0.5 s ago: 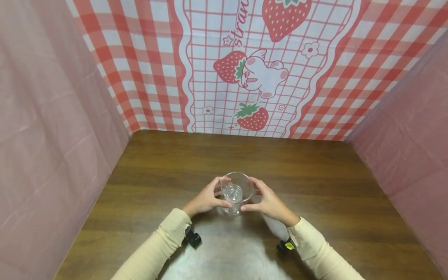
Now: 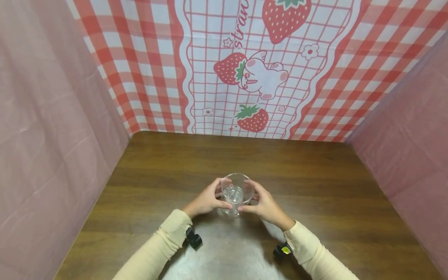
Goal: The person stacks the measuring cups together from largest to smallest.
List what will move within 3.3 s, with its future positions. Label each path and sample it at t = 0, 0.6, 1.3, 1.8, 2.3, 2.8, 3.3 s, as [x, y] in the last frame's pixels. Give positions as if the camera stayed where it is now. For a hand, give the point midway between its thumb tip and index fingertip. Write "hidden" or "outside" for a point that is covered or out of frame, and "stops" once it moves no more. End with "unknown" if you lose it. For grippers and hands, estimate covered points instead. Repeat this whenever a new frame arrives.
clear glass footed cup: [235, 194] [237, 192] [236, 179] [238, 169] stops
left hand: [235, 192] [237, 192] [237, 177] [238, 168] stops
right hand: [245, 193] [246, 192] [246, 178] [247, 168] stops

